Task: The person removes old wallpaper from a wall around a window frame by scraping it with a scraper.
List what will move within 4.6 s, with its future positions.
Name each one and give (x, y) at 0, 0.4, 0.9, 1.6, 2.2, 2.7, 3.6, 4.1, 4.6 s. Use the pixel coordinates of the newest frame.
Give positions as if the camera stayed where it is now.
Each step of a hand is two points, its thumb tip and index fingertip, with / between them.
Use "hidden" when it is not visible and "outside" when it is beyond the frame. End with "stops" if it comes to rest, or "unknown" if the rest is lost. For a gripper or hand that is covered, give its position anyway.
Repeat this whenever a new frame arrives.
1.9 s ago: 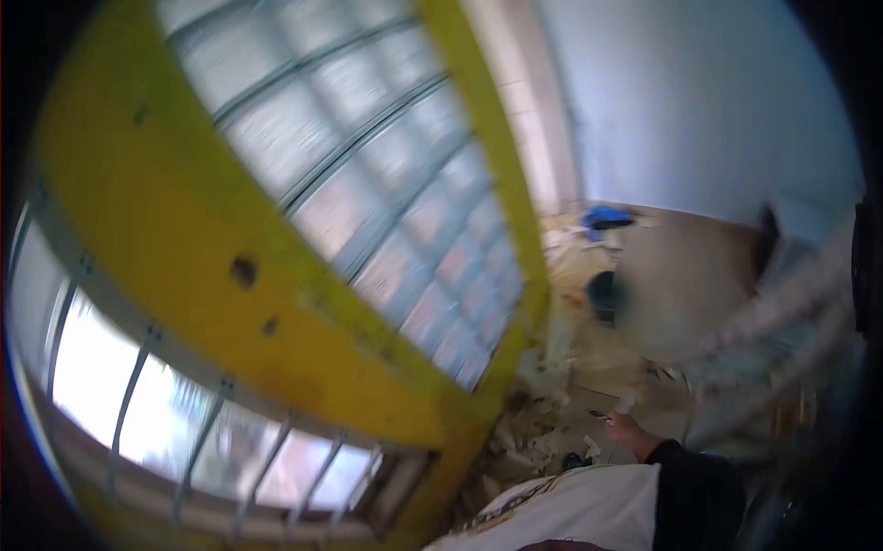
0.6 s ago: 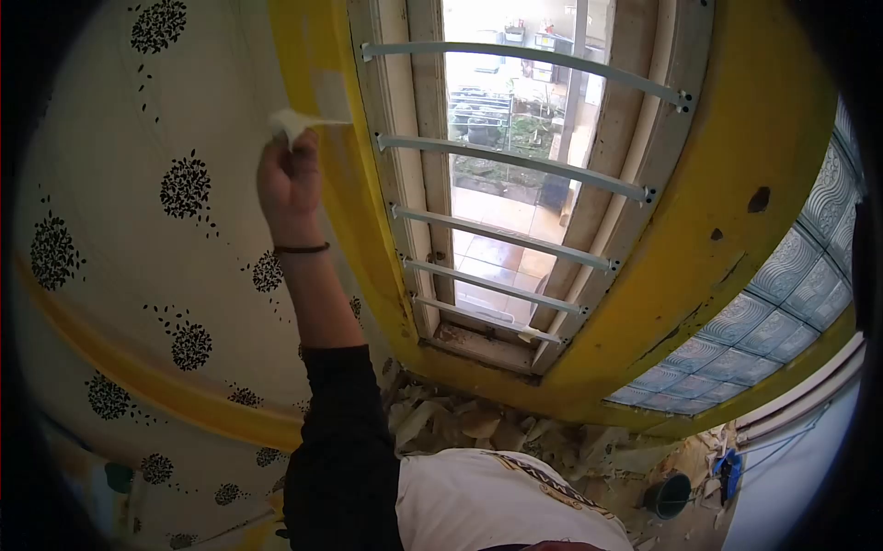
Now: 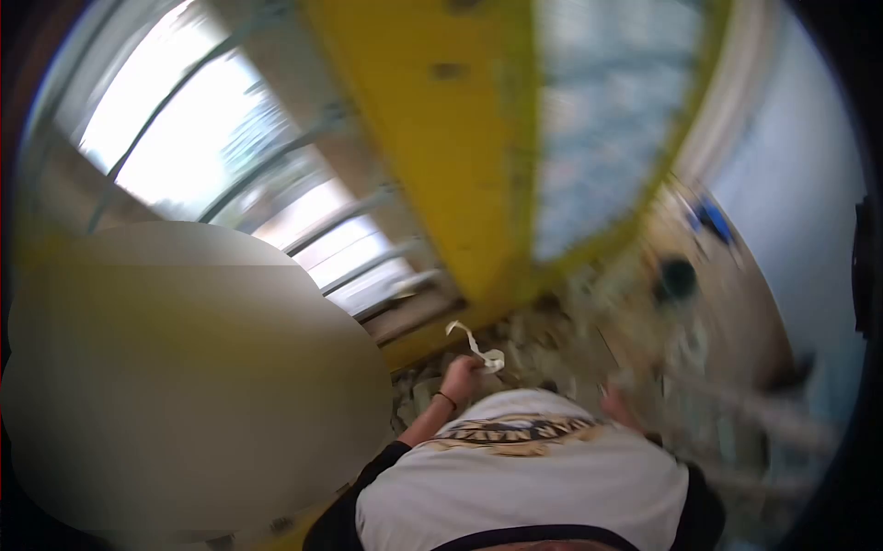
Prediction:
teal plastic bucket: (675, 281) (675, 281) (675, 281) (675, 281) (683, 276) (688, 262) (545, 382) (497, 404) (487, 401)
metal scraper: hidden (619, 384) (646, 385) (709, 298) (697, 267) (697, 246) (552, 357) (496, 408) (489, 393)
small torn wallpaper strip: (481, 353) (533, 364) hidden hidden hidden hidden hidden hidden hidden
left hand: (480, 373)/(484, 367) (507, 360)/(509, 359) (582, 287)/(594, 301) (627, 269)/(628, 281) (657, 284)/(657, 293) (679, 309)/(668, 314) (549, 363)/(545, 365) (520, 383)/(524, 383) (489, 380)/(494, 381)
right hand: (599, 394)/(602, 385) (609, 388)/(611, 391) (640, 388)/(640, 393) (703, 297)/(702, 301) (690, 266)/(689, 268) (698, 256)/(698, 256) (569, 368)/(568, 370) (512, 411)/(512, 413) (499, 402)/(499, 403)

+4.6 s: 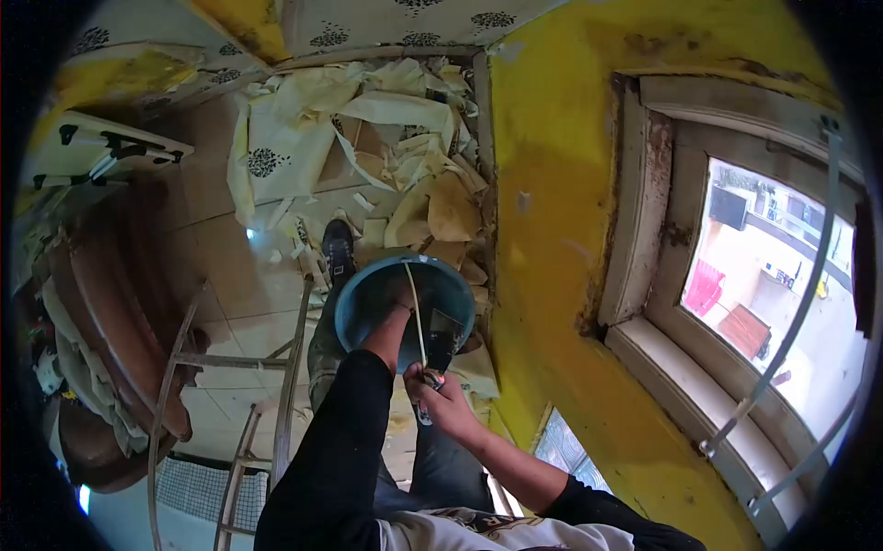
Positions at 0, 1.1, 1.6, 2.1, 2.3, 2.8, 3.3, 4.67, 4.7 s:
teal plastic bucket: (406, 313) (445, 283) (467, 291) (465, 293) (471, 295) (468, 302) (458, 299) (466, 310) (465, 310)
metal scraper: (436, 364) (506, 331) (514, 334) (506, 336) (506, 335) (504, 345) (504, 349) stops
left hand: (428, 279)/(422, 279) (528, 199)/(521, 185) (509, 222)/(508, 218) (455, 230)/(452, 231) (450, 256)/(450, 249) (439, 242)/(437, 235) (521, 276)/(522, 253) (464, 330)/(467, 321) (461, 326)/(463, 317)
right hand: (412, 384)/(407, 379) (476, 346)/(470, 344) (486, 344)/(483, 339) (481, 346)/(477, 343) (480, 346)/(476, 343) (480, 353)/(476, 349) (478, 360)/(474, 356) (478, 368)/(475, 362) (477, 368)/(474, 363)

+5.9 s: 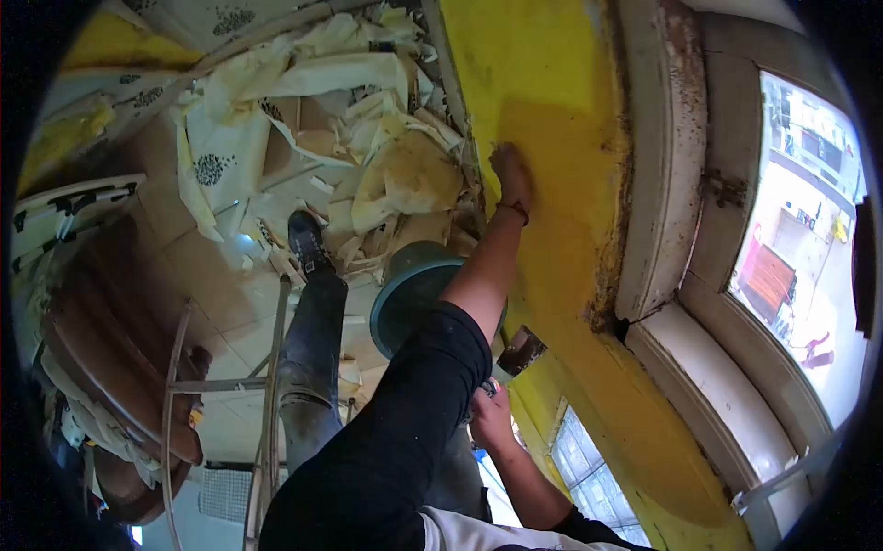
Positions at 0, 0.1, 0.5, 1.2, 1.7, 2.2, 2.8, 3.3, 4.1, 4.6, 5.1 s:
teal plastic bucket: (418, 296) (427, 295) (451, 305) (450, 299) (458, 321) (459, 288) (394, 172) (379, 123) (441, 160) (448, 162) (439, 181)
metal scraper: (510, 362) (513, 366) (518, 358) (510, 358) (511, 355) (513, 352) (490, 251) (473, 207) (501, 216) (507, 222) (523, 258)
left hand: (487, 148)/(499, 140) (487, 148)/(500, 142) (493, 182)/(496, 185) (463, 277)/(472, 287) (615, 278)/(590, 211) outside (418, 124)/(414, 139) (389, 164)/(397, 171) outside outside outside
right hand: (469, 388)/(464, 388) (473, 389)/(469, 388) (476, 380)/(475, 374) (474, 377)/(469, 370) (475, 394)/(473, 385) (473, 375)/(469, 369) (427, 280)/(424, 272) (405, 245)/(402, 237) (437, 247)/(433, 239) (438, 261)/(434, 253) (449, 315)/(445, 302)

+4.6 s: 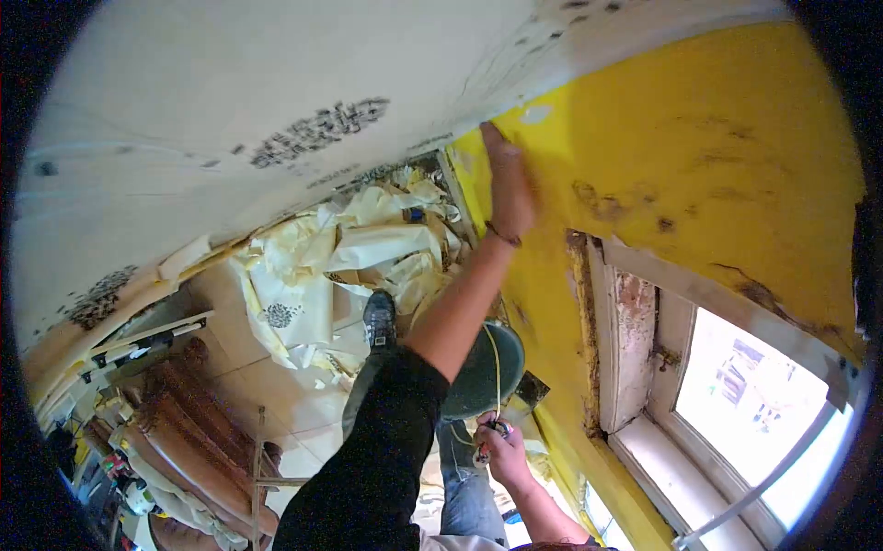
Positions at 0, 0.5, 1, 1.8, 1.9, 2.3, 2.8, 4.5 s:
teal plastic bucket: (483, 369) (480, 396) (476, 391) (518, 480) (514, 499) (591, 530) hidden (588, 493)
metal scraper: (519, 404) (525, 431) (516, 430) (534, 481) (542, 492) (591, 522) (622, 549) (627, 486)
left hand: (513, 143)/(498, 128) (549, 114)/(515, 112) (464, 161)/(454, 154) unknown
right hand: (482, 430)/(479, 425) (489, 460)/(487, 453) (483, 454)/(481, 447) (504, 502)/(500, 502) (509, 516)/(504, 514) (546, 544)/(538, 540) outside (576, 510)/(573, 502)

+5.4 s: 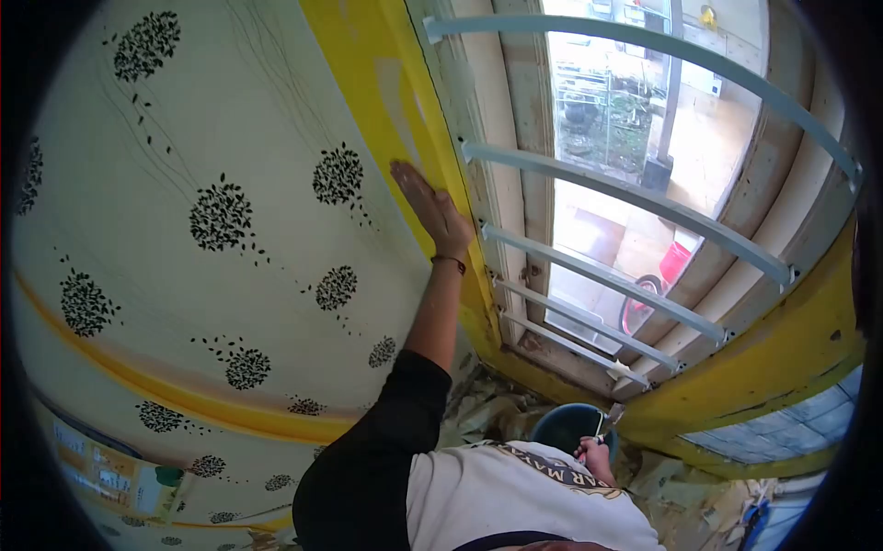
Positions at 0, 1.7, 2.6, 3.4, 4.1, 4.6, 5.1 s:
teal plastic bucket: (573, 435) hidden (568, 440) (550, 432) (521, 431) (523, 425) (545, 433)
metal scraper: (607, 424) hidden (580, 418) (564, 417) (540, 399) (551, 398) (568, 408)
right hand: (582, 443)/(581, 439) (574, 402)/(571, 408) (560, 439)/(557, 447) (551, 443)/(544, 444) (524, 424)/(519, 425) (529, 420)/(525, 419) (544, 424)/(543, 425)

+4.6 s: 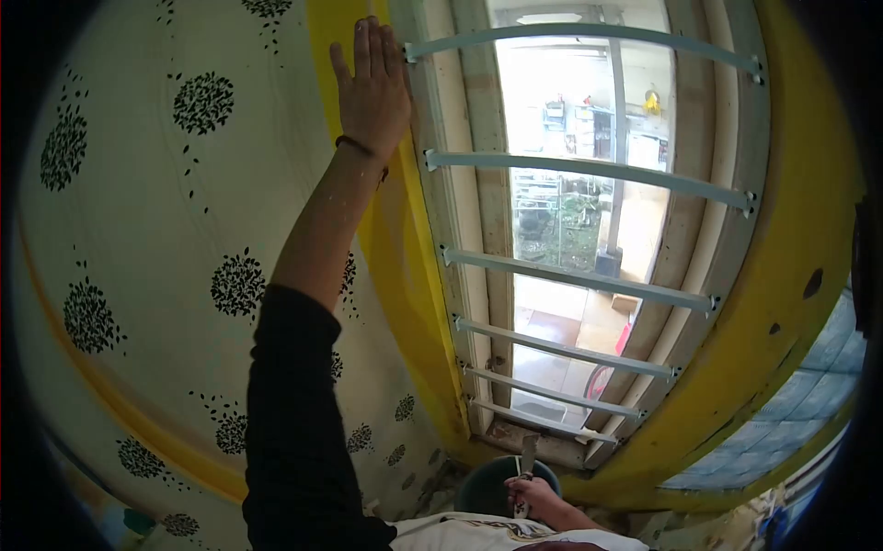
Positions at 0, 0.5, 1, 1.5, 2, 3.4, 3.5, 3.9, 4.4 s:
teal plastic bucket: (505, 490) (526, 495) (531, 494) (539, 480) (543, 470) (555, 484) (555, 488) (545, 500) (539, 509)
metal scraper: (527, 463) (545, 469) (557, 471) (554, 461) (566, 452) (585, 465) (584, 469) (583, 488) (586, 497)
left hand: (397, 72)/(385, 30) (406, 16)/outside (398, 102)/(358, 78) outside outside outside (369, 23)/(348, 1) (437, 289)/(402, 255) (437, 232)/(398, 194)
right hand: (510, 485)/(506, 485) (525, 486)/(524, 488) (534, 489)/(533, 489) (538, 474)/(537, 485) (542, 463)/(537, 470) (557, 488)/(554, 489) (556, 493)/(553, 494) (556, 507)/(555, 508) (559, 516)/(556, 513)

